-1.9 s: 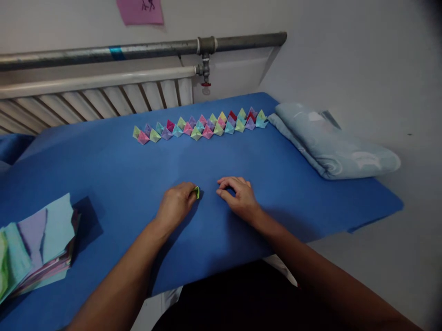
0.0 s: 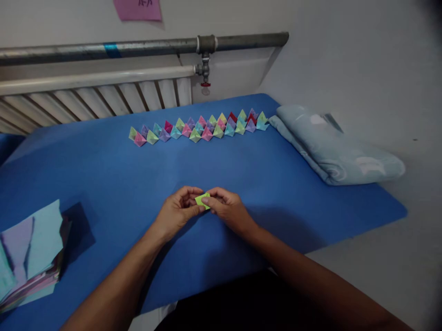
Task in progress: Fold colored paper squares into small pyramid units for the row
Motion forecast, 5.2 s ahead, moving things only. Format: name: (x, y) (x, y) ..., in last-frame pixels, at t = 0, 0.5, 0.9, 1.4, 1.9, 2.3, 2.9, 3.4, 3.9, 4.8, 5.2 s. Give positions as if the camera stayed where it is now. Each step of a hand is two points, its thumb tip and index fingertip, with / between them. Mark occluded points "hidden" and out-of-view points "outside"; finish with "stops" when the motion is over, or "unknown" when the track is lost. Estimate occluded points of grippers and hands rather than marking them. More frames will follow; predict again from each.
lime green folded paper: (203, 200) (206, 203) (208, 204) (210, 203) (207, 202) (203, 199) (201, 199) (202, 214) stops
left hand: (208, 207)/(202, 194) (209, 208)/(203, 216) (212, 209)/(205, 217) (211, 210)/(202, 219) (210, 208)/(204, 216) (199, 198)/(196, 205) (198, 198)/(193, 205) (197, 207)/(197, 211) (195, 222)/(204, 222) (201, 221)/(200, 219) (200, 217)/(200, 216)
right hand: (202, 198)/(204, 200) (206, 197)/(208, 202) (209, 194)/(209, 202) (209, 192)/(212, 200) (205, 198)/(212, 207) (201, 203)/(207, 209) (205, 200)/(208, 202) (208, 211)/(208, 211) (210, 217)/(206, 221) stops

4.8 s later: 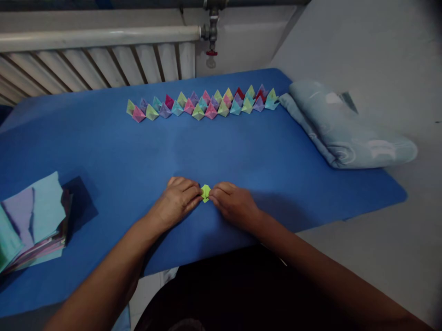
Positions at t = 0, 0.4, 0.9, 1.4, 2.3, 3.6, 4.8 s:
lime green folded paper: (206, 193) (206, 193) (206, 193) (206, 192) (206, 192) (207, 195) (215, 189)
left hand: (203, 198)/(202, 196) (202, 194)/(202, 194) (203, 190)/(200, 194) (201, 188)/(201, 191) (195, 205)/(202, 193) (203, 192)/(205, 189) (212, 189)/(216, 189)
right hand: (210, 196)/(209, 199) (211, 194)/(210, 197) (212, 190)/(214, 195) (212, 189)/(215, 193) (220, 200)/(209, 194) (226, 200)/(213, 193) (221, 190)/(218, 192)

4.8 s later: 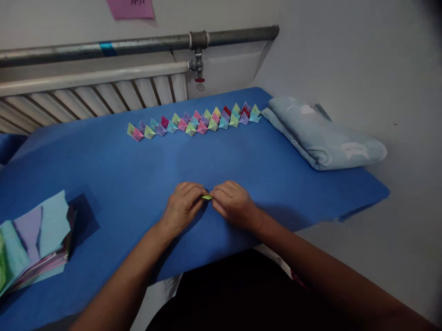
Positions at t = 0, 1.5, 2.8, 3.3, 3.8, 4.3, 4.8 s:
lime green folded paper: (207, 197) (205, 200) (203, 200) (203, 199) (204, 200) (204, 197) (200, 190)
left hand: (203, 196)/(207, 196) (200, 202)/(200, 205) (198, 199)/(194, 205) (198, 201)/(187, 205) (200, 202)/(188, 204) (201, 201)/(188, 204) (196, 191)/(197, 189)

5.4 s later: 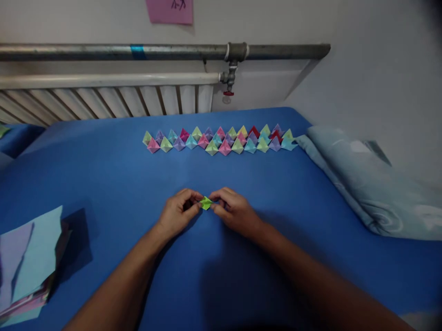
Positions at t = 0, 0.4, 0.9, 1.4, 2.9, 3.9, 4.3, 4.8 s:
lime green folded paper: (206, 203) (206, 203) (206, 202) (206, 203) (202, 200) (201, 206) (204, 210) (202, 212)
right hand: (213, 205)/(208, 201) (210, 202)/(205, 204) (209, 203)/(204, 202) (211, 200)/(208, 204) (215, 202)/(212, 205) (209, 203)/(206, 200) (210, 205)/(203, 209) (207, 207)/(203, 211)

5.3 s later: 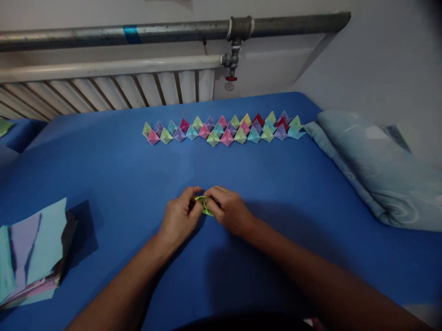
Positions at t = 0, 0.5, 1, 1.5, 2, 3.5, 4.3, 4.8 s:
left hand: (200, 200)/(204, 192) (201, 200)/(205, 195) (200, 196)/(197, 197) (200, 196)/(199, 192) (200, 194)/(198, 194) (199, 200)/(199, 202) (196, 197)/(199, 188) (201, 197)/(204, 197)
right hand: (208, 199)/(205, 204) (208, 198)/(208, 205) (207, 195)/(208, 202) (207, 195)/(208, 202) (207, 196)/(207, 203) (205, 202)/(205, 206) (211, 197)/(204, 197) (205, 203)/(204, 192)

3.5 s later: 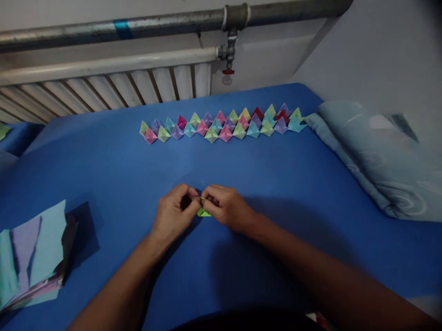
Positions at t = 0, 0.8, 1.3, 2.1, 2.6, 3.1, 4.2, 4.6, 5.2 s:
lime green folded paper: (203, 208) (200, 197) (201, 201) (203, 203) (203, 206) (205, 198) stops
left hand: (198, 198)/(198, 200) (194, 195)/(198, 186) (199, 195)/(203, 194) (199, 195)/(202, 197) (199, 196)/(202, 195) (203, 197)/(206, 190) (202, 196)/(210, 191) (201, 198)/(206, 193) (201, 199)/(203, 196)
right hand: (203, 199)/(203, 204) (209, 195)/(203, 195) (204, 201)/(203, 189) (208, 195)/(203, 197) (207, 198)/(202, 201) (208, 193)/(207, 199) (207, 189)/(210, 200) (206, 193)/(206, 185) (209, 194)/(203, 189)

